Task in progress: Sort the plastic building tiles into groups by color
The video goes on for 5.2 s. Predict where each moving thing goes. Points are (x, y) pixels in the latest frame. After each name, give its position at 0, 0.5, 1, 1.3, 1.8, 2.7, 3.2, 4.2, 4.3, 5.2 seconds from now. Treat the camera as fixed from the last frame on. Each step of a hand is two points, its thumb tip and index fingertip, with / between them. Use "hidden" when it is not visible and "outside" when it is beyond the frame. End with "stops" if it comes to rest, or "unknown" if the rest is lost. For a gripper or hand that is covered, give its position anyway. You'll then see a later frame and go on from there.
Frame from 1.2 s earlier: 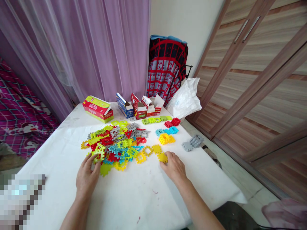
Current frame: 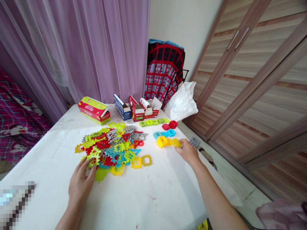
yellow open frame tile: (147, 160) (147, 160) (147, 160) (147, 160) (157, 159) (154, 150) (152, 148) stops
left hand: (95, 164)/(93, 159) (94, 163)/(93, 159) (94, 164)/(93, 159) (94, 165)/(93, 159) (94, 165)/(93, 159) (94, 165)/(93, 160) (94, 165)/(93, 159) (94, 164)/(93, 159) (94, 164)/(93, 159) (89, 171)/(89, 165)
right hand: (176, 148)/(178, 143) (175, 142)/(177, 138) (176, 141)/(176, 138) (151, 161)/(149, 156) (162, 163)/(154, 158) (153, 156)/(153, 151) (155, 157)/(154, 153) (151, 155)/(150, 150) (152, 156)/(150, 151) (157, 168)/(152, 167)

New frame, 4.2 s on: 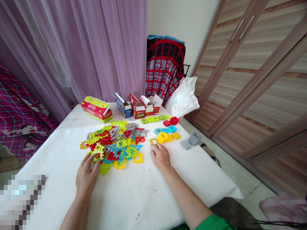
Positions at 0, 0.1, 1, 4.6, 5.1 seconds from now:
left hand: (98, 159)/(97, 154) (98, 159)/(97, 154) (94, 165)/(94, 160) unknown
right hand: (152, 151)/(151, 146) (153, 151)/(151, 147) (158, 162)/(153, 161) (187, 144)/(190, 138) (183, 147)/(188, 140)

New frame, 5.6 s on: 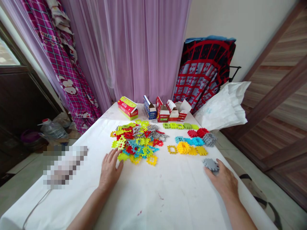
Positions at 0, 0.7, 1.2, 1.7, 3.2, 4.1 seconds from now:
lime green frame tile: (148, 152) (148, 150) (153, 144) (164, 154) (167, 159) (169, 160)
left hand: (123, 160)/(123, 151) (145, 155)/(147, 153) (150, 144)/(148, 146) (160, 153)/(157, 153) (167, 160)/(163, 161) (167, 159)/(164, 162)
right hand: (207, 166)/(216, 159) (209, 165)/(215, 159) (214, 165)/(220, 160) (183, 164)/(180, 160) (171, 167)/(171, 154) (171, 164)/(170, 154)

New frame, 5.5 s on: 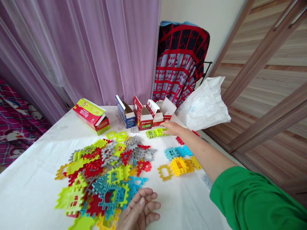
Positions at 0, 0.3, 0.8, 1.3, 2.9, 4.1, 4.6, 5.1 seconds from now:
blue window tile: (100, 185) (100, 185) (100, 185) (100, 185) hidden (138, 225) (142, 213) (141, 217)
left hand: (144, 197)/(150, 192) (144, 196)/(150, 191) (141, 201)/(149, 205) (121, 223)/(119, 224) unknown
right hand: (163, 133)/(159, 127) (165, 141)/(160, 139) (159, 187)/(153, 182) (154, 187)/(148, 185) (151, 189)/(146, 187) (148, 215)/(143, 200) (150, 207)/(146, 196) (147, 229)/(139, 204)

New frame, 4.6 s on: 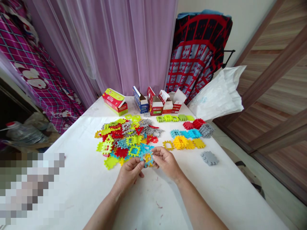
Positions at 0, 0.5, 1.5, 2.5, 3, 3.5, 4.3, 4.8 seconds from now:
blue window tile: (148, 160) (147, 162) (147, 166) (176, 130) (175, 133) stops
left hand: (146, 161)/(144, 165) (143, 159)/(143, 163) (146, 161)/(145, 163) (137, 154)/(142, 161) (139, 155)/(142, 161) (128, 150)/(134, 156) (123, 149)/(129, 154) (126, 152)/(131, 157)
right hand: (153, 156)/(151, 152) (150, 168)/(146, 154) (149, 171)/(143, 157) (181, 134)/(177, 127) (180, 131)/(175, 128) (161, 133)/(157, 133) (153, 146)/(149, 145) (152, 166)/(150, 157)

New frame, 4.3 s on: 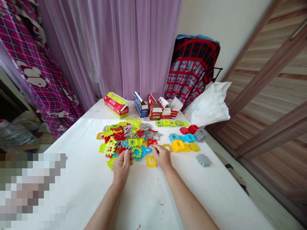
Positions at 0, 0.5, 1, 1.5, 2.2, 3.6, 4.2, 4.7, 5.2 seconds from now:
yellow window tile: (151, 161) (151, 162) (159, 166) (158, 164) (157, 163) (159, 164) (185, 140) (179, 143) (179, 144)
left hand: (129, 150)/(132, 155) (130, 153)/(134, 158) (145, 169)/(147, 167) (156, 165)/(152, 166) (155, 166)/(152, 169) (154, 163)/(152, 166) stops
right hand: (154, 148)/(150, 147) (153, 167)/(151, 159) (164, 160)/(158, 158) (164, 159)/(160, 157) (158, 169)/(157, 159) (161, 170)/(160, 158) (191, 146)/(186, 136) (186, 146)/(180, 137) (191, 141)/(186, 135)

